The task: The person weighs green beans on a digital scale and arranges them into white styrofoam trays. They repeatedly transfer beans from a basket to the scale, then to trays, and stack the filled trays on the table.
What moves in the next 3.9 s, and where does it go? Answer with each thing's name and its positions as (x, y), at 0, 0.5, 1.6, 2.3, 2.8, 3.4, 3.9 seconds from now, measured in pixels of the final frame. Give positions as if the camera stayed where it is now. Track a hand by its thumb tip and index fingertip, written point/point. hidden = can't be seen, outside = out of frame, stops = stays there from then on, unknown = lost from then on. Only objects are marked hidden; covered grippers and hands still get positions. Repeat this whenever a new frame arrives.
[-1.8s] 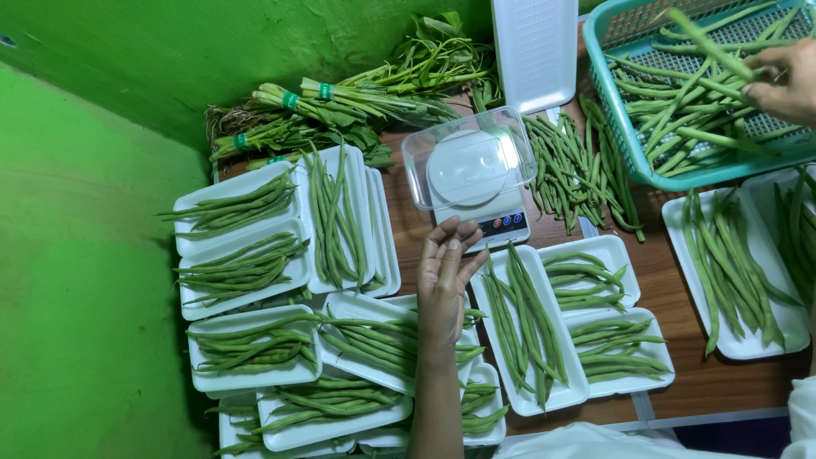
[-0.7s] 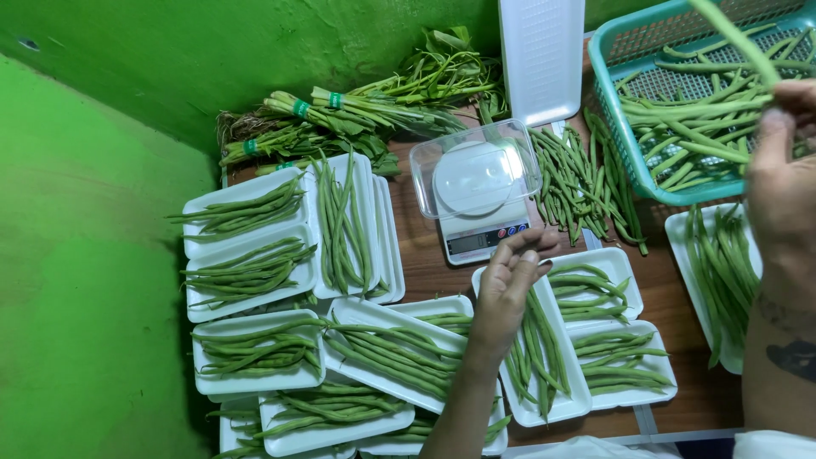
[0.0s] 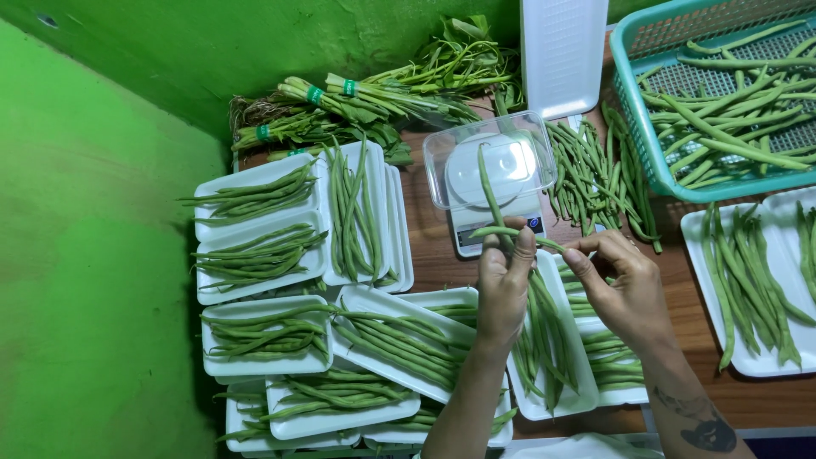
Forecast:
bunch of green beans: (505, 223) (501, 226) (409, 156) (473, 141) (492, 163) (494, 146) (494, 146)
left hand: (527, 234)/(526, 224) (528, 220)/(521, 216) (429, 170)/(416, 156) (489, 154)/(487, 140) (484, 142)/(478, 128) (425, 172)/(418, 146) (425, 176)/(424, 162)
right hand: (566, 255)/(567, 255) (541, 234)/(527, 231) (473, 107)/(465, 99) (499, 208)/(510, 161) (543, 225)/(532, 209) (590, 95)/(590, 80) (660, 132)/(649, 91)

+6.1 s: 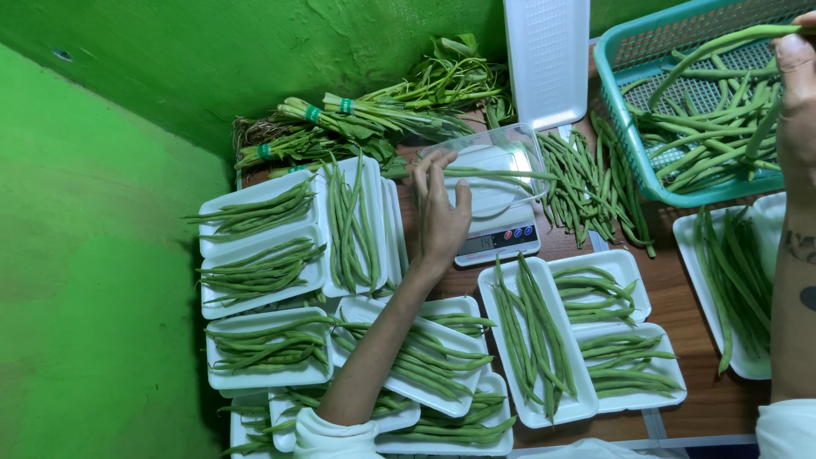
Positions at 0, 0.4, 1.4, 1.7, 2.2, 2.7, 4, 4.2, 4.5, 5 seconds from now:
long green bean: (720, 45) (645, 122) (456, 150) (488, 174) (488, 174) (488, 174) hidden hidden hidden hidden
long green bean: hidden hidden hidden hidden (705, 122) (746, 18) (526, 162) (578, 145) (485, 121) (487, 172)
left hand: (460, 182)/(458, 158) (560, 172)/(560, 130) (499, 181)/(498, 181) (454, 201)/(450, 189) (446, 194)/(448, 185) (459, 195)/(465, 186) (469, 154)/(459, 151) (523, 198)/(519, 190) (483, 196)/(484, 188) (447, 204)/(448, 196)
right hand: (791, 40)/(787, 26) (678, 115)/(681, 110) (524, 181)/(505, 162) (558, 147)/(533, 132) (714, 135)/(698, 112) (733, 44)/(740, 23) (601, 166)/(601, 148) (580, 150)/(595, 116) (503, 155)/(499, 128) (743, 28)/(728, 21)

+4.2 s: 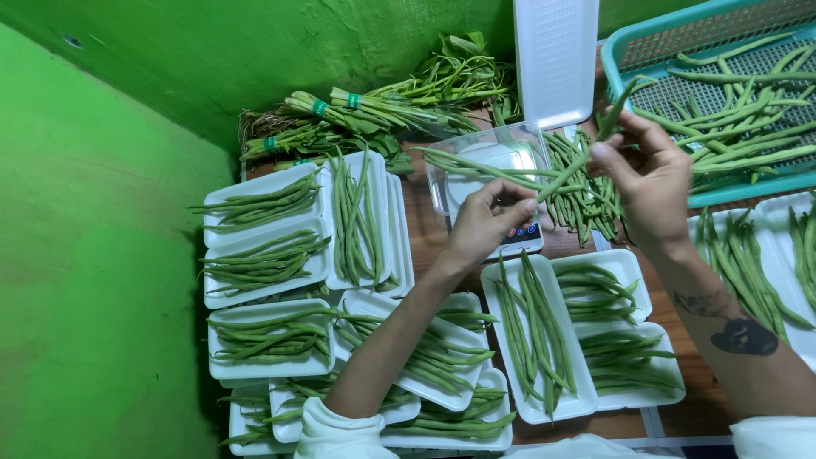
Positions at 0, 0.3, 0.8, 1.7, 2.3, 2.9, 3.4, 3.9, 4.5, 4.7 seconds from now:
long green bean: (589, 148) (496, 122) (496, 172) hidden hidden hidden hidden hidden hidden hidden
long green bean: hidden hidden hidden hidden (711, 58) (718, 93) (567, 224) (492, 194) (488, 176) (488, 176)
left hand: (533, 199)/(529, 191) (492, 197)/(493, 188) (455, 203)/(455, 195) (457, 207)/(458, 200) (457, 207)/(458, 201) (498, 199)/(499, 185) (558, 172)/(560, 170) (442, 151)/(453, 142) (417, 182)/(401, 162) (436, 184)/(425, 164)
right hand: (592, 152)/(608, 119) (513, 155)/(510, 129) (756, 36)/(741, 28) (699, 104)/(705, 69) (718, 68)/(725, 54) (690, 106)/(688, 64) (556, 202)/(542, 195) (554, 240)/(542, 226) (664, 126)/(670, 114) (676, 127)/(675, 125)

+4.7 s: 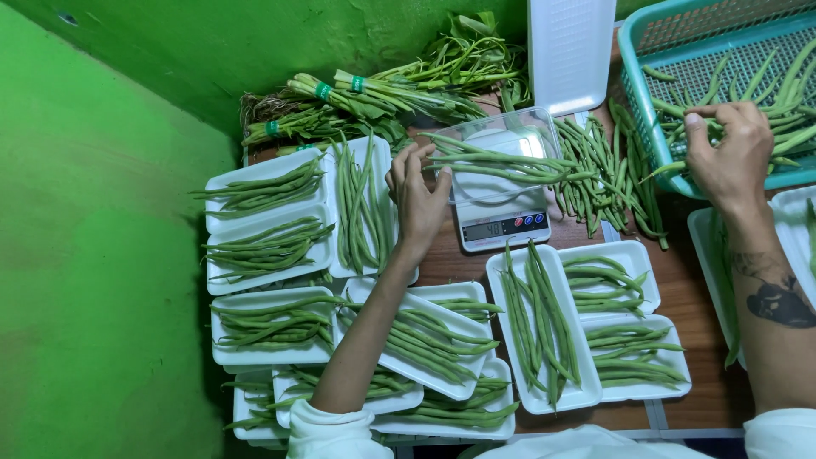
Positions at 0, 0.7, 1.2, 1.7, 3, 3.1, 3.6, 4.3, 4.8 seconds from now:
white styrofoam tray: (571, 47) (571, 47) (571, 47) (571, 47) (571, 47) (571, 47) (571, 47) (571, 47) (559, 24)
long green bean: hidden hidden (714, 60) (781, 55) (507, 143) (507, 143) (507, 143) hidden hidden
left hand: (446, 173)/(435, 152) (455, 176)/(454, 159) (455, 178)/(458, 162) (479, 173)/(481, 157) (455, 180)/(464, 176) (456, 180)/(465, 176) (462, 182)/(471, 178) (469, 202)/(475, 190) (481, 222)/(489, 213)
right hand: (697, 115)/(696, 113) (671, 159)/(669, 117) (711, 94)/(712, 79) outside (721, 71)/(719, 65) (735, 77)/(725, 73) (703, 94)/(692, 93) (590, 27)/outside (600, 17)/(623, 4)

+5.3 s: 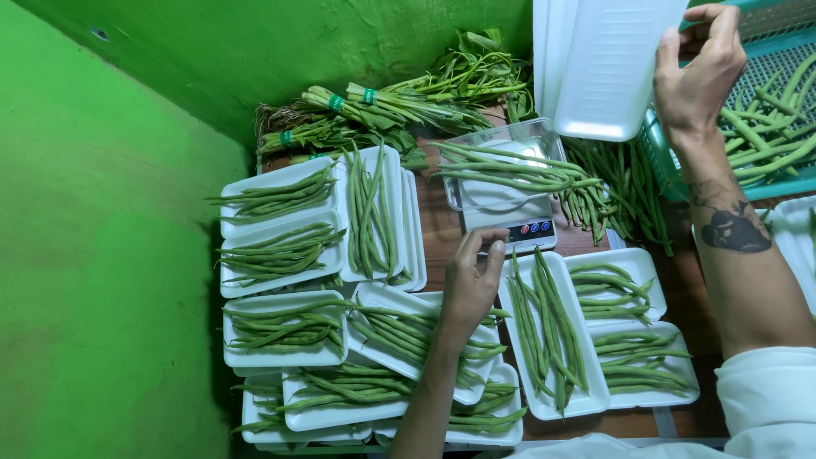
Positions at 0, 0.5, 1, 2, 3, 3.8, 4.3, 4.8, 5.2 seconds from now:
white styrofoam tray: (618, 57) (582, 63) (576, 67) (572, 65) (466, 233) (493, 242) (520, 241) stops
bunch of green beans: (515, 171) (515, 171) (515, 171) (515, 171) (501, 168) (522, 122) (522, 227) stops
left hand: (499, 244)/(507, 234) (500, 243)/(508, 234) (501, 247)/(508, 237) (500, 248)/(507, 237) (456, 241)/(427, 225) (473, 242)/(455, 227) (489, 231)/(476, 239) (529, 240)/(517, 224) (526, 237)/(520, 226)
right hand: (673, 26)/(687, 20) (616, 36)/(631, 19) (610, 52)/(629, 26) (587, 65)/(606, 51) (498, 179)/(498, 146) (544, 169)/(542, 139) (537, 246)/(541, 206) (535, 265)/(547, 216) (552, 262)/(557, 224)

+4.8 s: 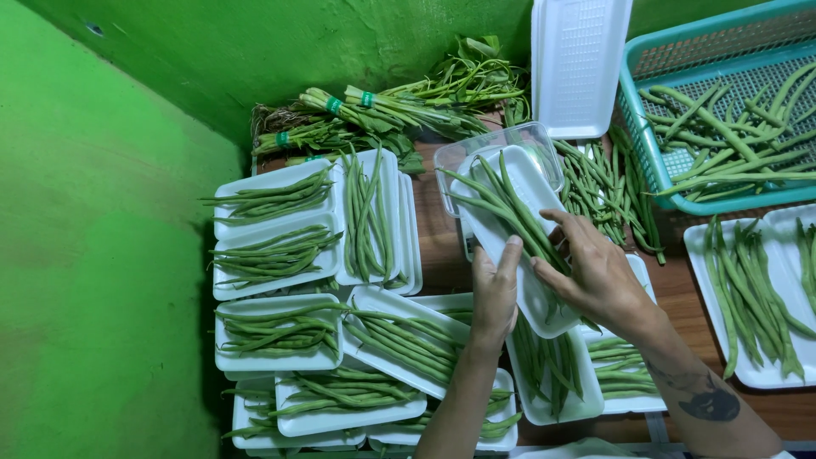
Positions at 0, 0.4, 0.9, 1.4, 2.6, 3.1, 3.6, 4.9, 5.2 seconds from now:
white styrofoam tray: (520, 241) (518, 241) (521, 239) (519, 240) (524, 245) (527, 245) (510, 236) (620, 295) (627, 336)
bunch of green beans: (523, 229) (525, 228) (525, 230) (546, 231) (534, 241) (542, 252) (518, 234) (628, 302) (631, 341)
left hand: (526, 240)/(514, 224) (523, 236)/(517, 225) (513, 224)/(524, 234) (500, 231)/(517, 234) (538, 234)/(529, 237) (532, 246)/(531, 239) (508, 235)/(510, 248) (555, 259)/(538, 236) (582, 303)/(554, 260)
right hand: (532, 265)/(544, 216) (548, 262)/(553, 225) (534, 269)/(540, 224) (551, 273)/(552, 219) (545, 255)/(548, 225) (566, 244)/(577, 217) (551, 287)/(547, 266) (658, 284)/(649, 261) (656, 326)/(652, 307)

